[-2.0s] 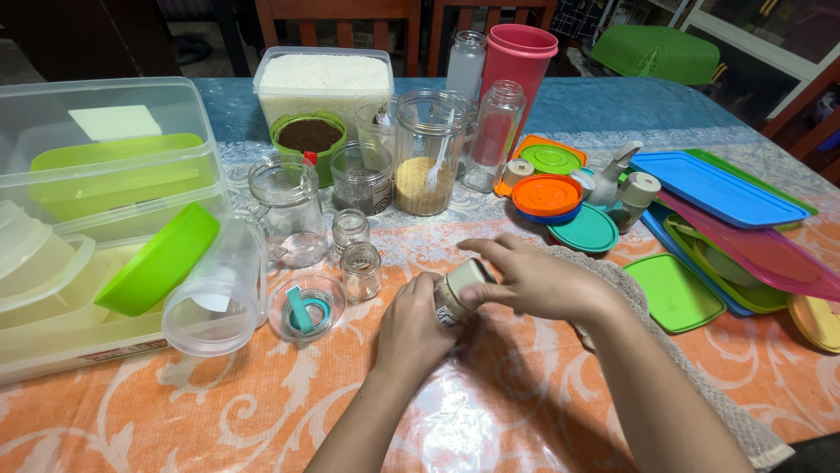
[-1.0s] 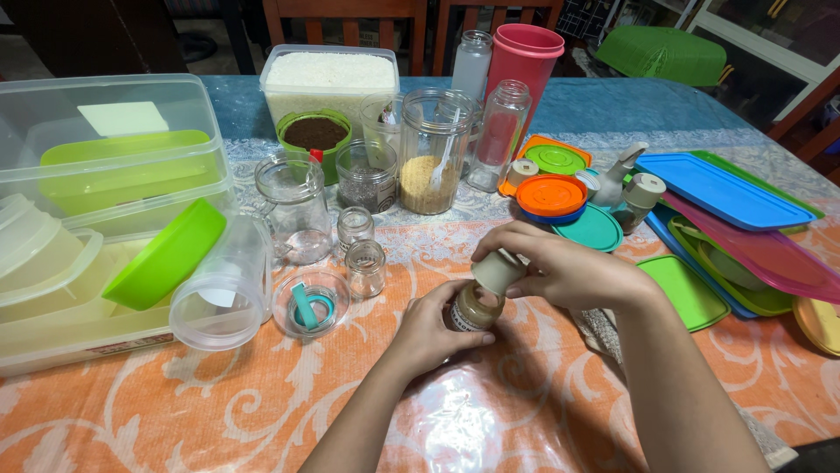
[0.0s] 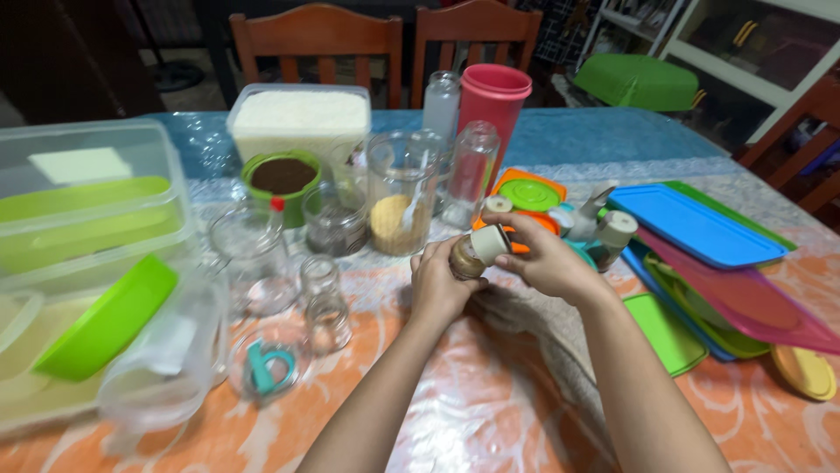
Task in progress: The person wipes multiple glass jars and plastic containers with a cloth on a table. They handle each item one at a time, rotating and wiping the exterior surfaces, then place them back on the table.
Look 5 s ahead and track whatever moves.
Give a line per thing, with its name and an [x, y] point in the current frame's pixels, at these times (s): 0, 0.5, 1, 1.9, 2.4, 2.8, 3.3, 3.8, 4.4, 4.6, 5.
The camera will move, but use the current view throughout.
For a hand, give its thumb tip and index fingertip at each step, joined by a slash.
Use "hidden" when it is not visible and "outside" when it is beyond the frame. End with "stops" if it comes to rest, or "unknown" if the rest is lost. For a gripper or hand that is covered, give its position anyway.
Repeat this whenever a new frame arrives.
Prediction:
small labeled jar of tan spice: [466, 259] [465, 234] stops
off-white spice jar cap: [490, 242] [524, 209] [505, 217] [500, 225] stops
small jar of dark spice: [604, 254] [604, 254] [604, 254] [526, 271] [456, 319] [456, 331] [445, 337] [441, 327] [445, 317] [436, 314] [436, 319]
off-white spice jar cap: [617, 227] [617, 227] [617, 227] [554, 235] [475, 295] [469, 300] [456, 317] [455, 303] [559, 235] [539, 236] [502, 241]
left hand: [482, 285]/[462, 239] [481, 257]/[457, 220] [481, 260]/[444, 219] [529, 298]/[490, 252] [467, 333]/[444, 298] [474, 356]/[457, 327] [469, 360]/[458, 327] [463, 347]/[425, 303] [466, 341]/[441, 295] [462, 333]/[434, 294] [459, 335]/[432, 293]
right hand: [496, 262]/[487, 222] [515, 222]/[528, 191] [494, 233]/[514, 205] [525, 259]/[554, 208] [451, 296]/[477, 299] [441, 304]/[458, 290] [459, 355]/[429, 299] [442, 323]/[440, 265] [552, 243]/[561, 211] [524, 250]/[554, 219] [504, 245]/[529, 222]

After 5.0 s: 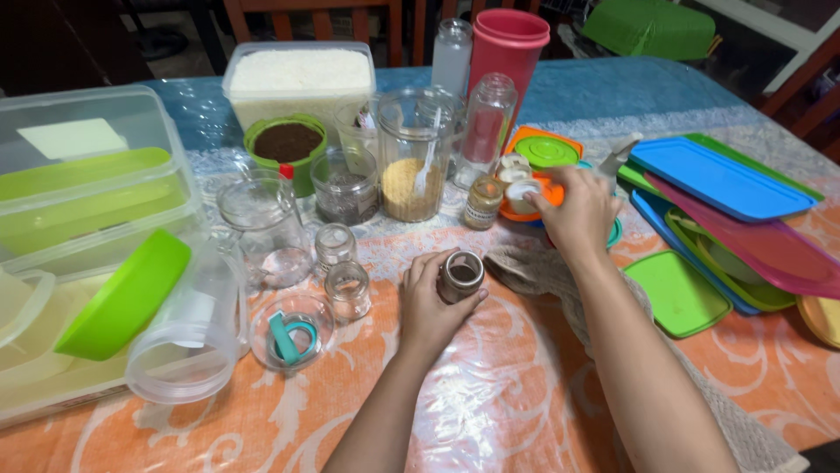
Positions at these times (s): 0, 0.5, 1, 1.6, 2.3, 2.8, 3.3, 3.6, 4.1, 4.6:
small jar of dark spice: [459, 277] [458, 237] [471, 216] [481, 231] stops
beige cloth towel: [577, 309] [693, 347] [735, 344] [699, 403] [742, 401] [750, 372] [715, 321] [709, 301] [708, 309] [732, 345]
tall clear labeled glass oil bottle: [484, 130] [484, 130] [484, 130] [484, 130] [484, 130] [484, 130] [488, 125] [491, 130] [503, 128] [520, 151]
small square lime-green lid: [675, 293] [675, 293] [675, 293] [675, 293] [671, 291] [630, 296] stops
left hand: [485, 292]/[455, 251] [486, 253]/[447, 220] [497, 234]/[457, 202] [520, 296]/[513, 277] [630, 282]/[620, 254] [588, 269]/[583, 243] [518, 143]/[488, 98] [522, 133]/[481, 69] [532, 143]/[501, 92] [511, 96]/[494, 81]
right hand: [528, 200]/[553, 174] [541, 273]/[545, 251] [559, 306]/[551, 288] [618, 356]/[595, 326] [708, 334]/[723, 302] [692, 286]/[687, 250] [542, 324]/[532, 283] [548, 322]/[538, 286] [545, 319]/[536, 284] [562, 302]/[565, 282]

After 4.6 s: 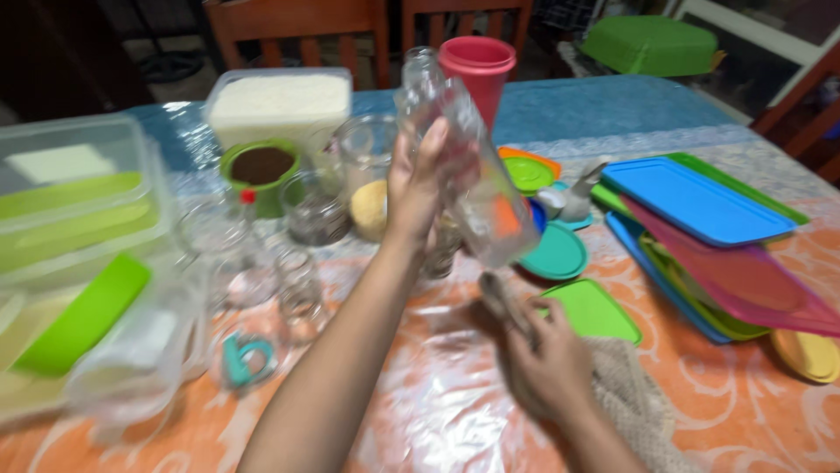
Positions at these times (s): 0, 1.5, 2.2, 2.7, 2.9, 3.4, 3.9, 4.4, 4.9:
beige cloth towel: [617, 388] [498, 437] outside outside outside outside [500, 431] [494, 456] [472, 455]
tall clear labeled glass oil bottle: [472, 177] [407, 329] [446, 357] [448, 375] [447, 402] [449, 428] [434, 277] [412, 297] [397, 294]
left hand: [439, 131]/[435, 114] [343, 316]/[368, 283] [462, 405]/[417, 317] [471, 439]/[440, 341] [469, 460]/[463, 366] [406, 344]/[488, 387] [422, 354]/[401, 295] [400, 334]/[411, 311] [374, 347]/[384, 293]
right hand: [511, 329]/[517, 308] [504, 422]/[489, 386] [465, 372]/[476, 345] [467, 419]/[479, 381] [511, 410]/[485, 380] [490, 349]/[463, 345] [514, 292]/[488, 304] [474, 399]/[468, 340] [467, 409]/[443, 352]

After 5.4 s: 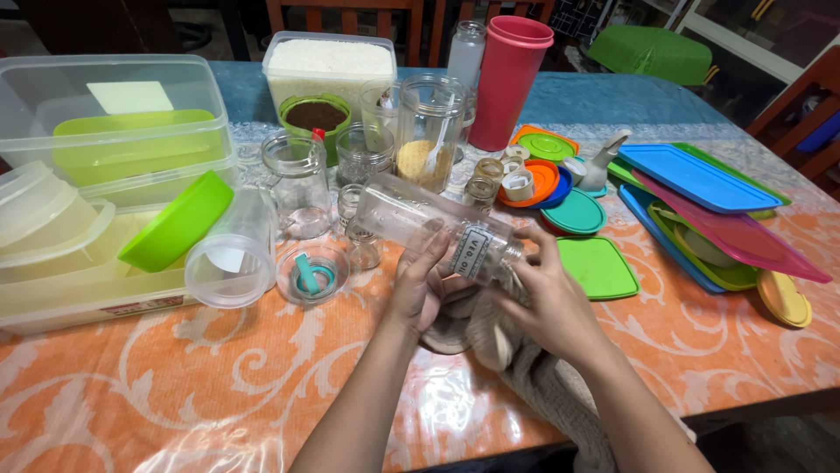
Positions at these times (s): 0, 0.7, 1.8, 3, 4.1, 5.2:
beige cloth towel: [525, 355] [537, 342] [512, 359] [566, 378] [524, 373] [505, 381]
tall clear labeled glass oil bottle: [440, 233] [502, 196] [447, 250] [443, 244] [458, 251] [450, 255]
left hand: [443, 240]/[449, 225] [504, 293]/[494, 275] [456, 251]/[436, 219] [443, 244]/[417, 214] [437, 243]/[423, 232] [444, 243]/[452, 230]
right hand: [503, 302]/[497, 263] [566, 253]/[555, 239] [494, 320]/[494, 286] [476, 322]/[482, 300] [493, 313]/[493, 295] [510, 348]/[524, 312]

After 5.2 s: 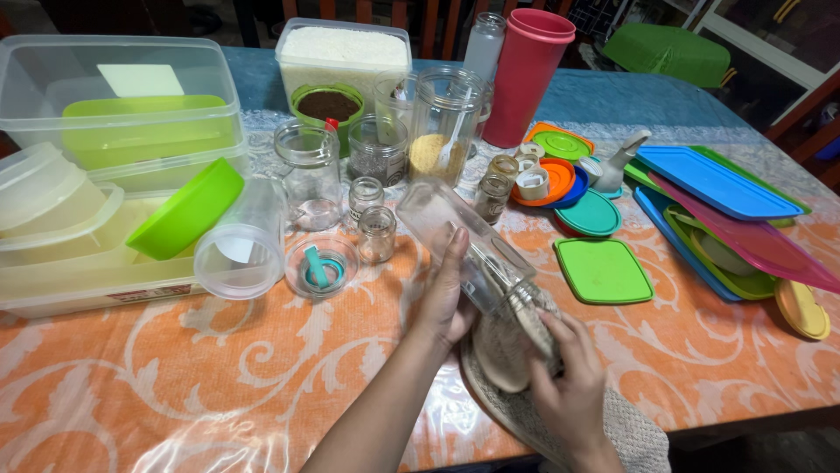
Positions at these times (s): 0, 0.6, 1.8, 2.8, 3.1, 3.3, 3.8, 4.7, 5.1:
beige cloth towel: [518, 381] [525, 373] [528, 355] [504, 364] [492, 379] [495, 377] [498, 369] [499, 349] [504, 358]
tall clear labeled glass oil bottle: [466, 250] [467, 236] [422, 209] [396, 207] [414, 202] [419, 207] [433, 199] [418, 200] [419, 201]
left hand: [461, 237]/[469, 224] [471, 241]/[448, 215] [395, 219]/[426, 201] [383, 229]/[395, 186] [403, 230]/[408, 184] [401, 225]/[441, 198] [429, 220]/[419, 195] [440, 228]/[402, 187] [438, 231]/[416, 190]
right hand: [525, 348]/[542, 312] [555, 309]/[558, 280] [508, 278]/[517, 249] [483, 284]/[482, 264] [453, 322]/[448, 293] [462, 319]/[447, 303] [468, 301]/[469, 262] [502, 273]/[489, 266] [512, 276]/[516, 257]

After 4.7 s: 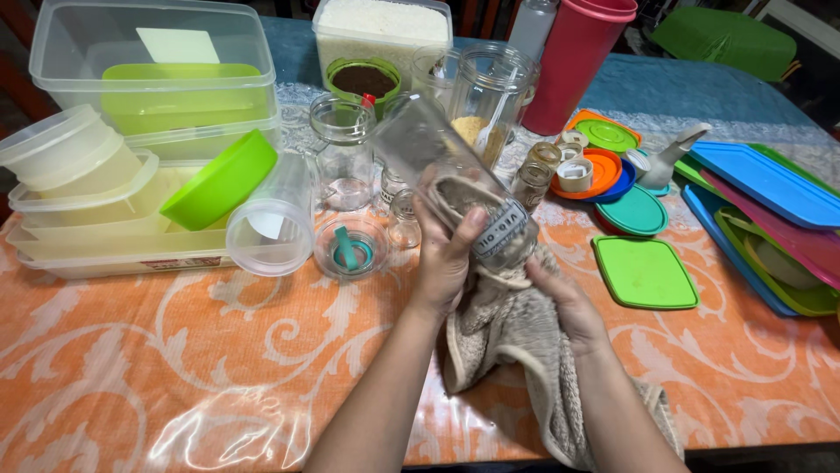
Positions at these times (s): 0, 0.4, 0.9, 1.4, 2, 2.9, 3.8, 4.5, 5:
beige cloth towel: [525, 342] [530, 351] [518, 372] [541, 374] [516, 384] [526, 386] [538, 378] [523, 390] [501, 402]
tall clear labeled glass oil bottle: [453, 181] [454, 183] [447, 172] [464, 183] [442, 188] [420, 189] [472, 184] [459, 202] [468, 204]
left hand: [477, 212]/[435, 166] [474, 215]/[450, 171] [485, 224]/[456, 173] [486, 238]/[497, 188] [456, 209]/[476, 183] [414, 190]/[451, 177] [467, 205]/[460, 184] [445, 232]/[493, 202] [480, 222]/[466, 174]
right hand: [533, 263]/[518, 255] [544, 268]/[549, 247] [483, 309]/[483, 280] [543, 322]/[509, 304] [519, 311]/[494, 279] [504, 310]/[517, 268] [532, 300]/[518, 275] [533, 336]/[483, 322] [495, 333]/[471, 300]

